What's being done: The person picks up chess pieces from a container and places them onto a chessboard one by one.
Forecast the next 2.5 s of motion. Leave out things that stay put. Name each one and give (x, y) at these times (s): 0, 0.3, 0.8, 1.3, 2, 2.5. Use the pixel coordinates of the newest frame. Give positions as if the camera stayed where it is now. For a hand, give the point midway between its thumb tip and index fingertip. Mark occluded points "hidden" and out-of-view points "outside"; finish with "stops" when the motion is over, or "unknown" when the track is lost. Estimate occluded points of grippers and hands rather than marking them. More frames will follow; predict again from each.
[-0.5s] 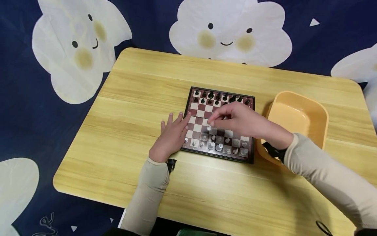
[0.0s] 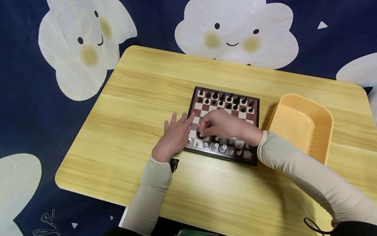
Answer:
white chess pawn: hidden hidden (216, 115) (216, 109) (198, 124) (193, 132)
right hand: (201, 134) (199, 135) (209, 118) (215, 109) (198, 124) (193, 132)

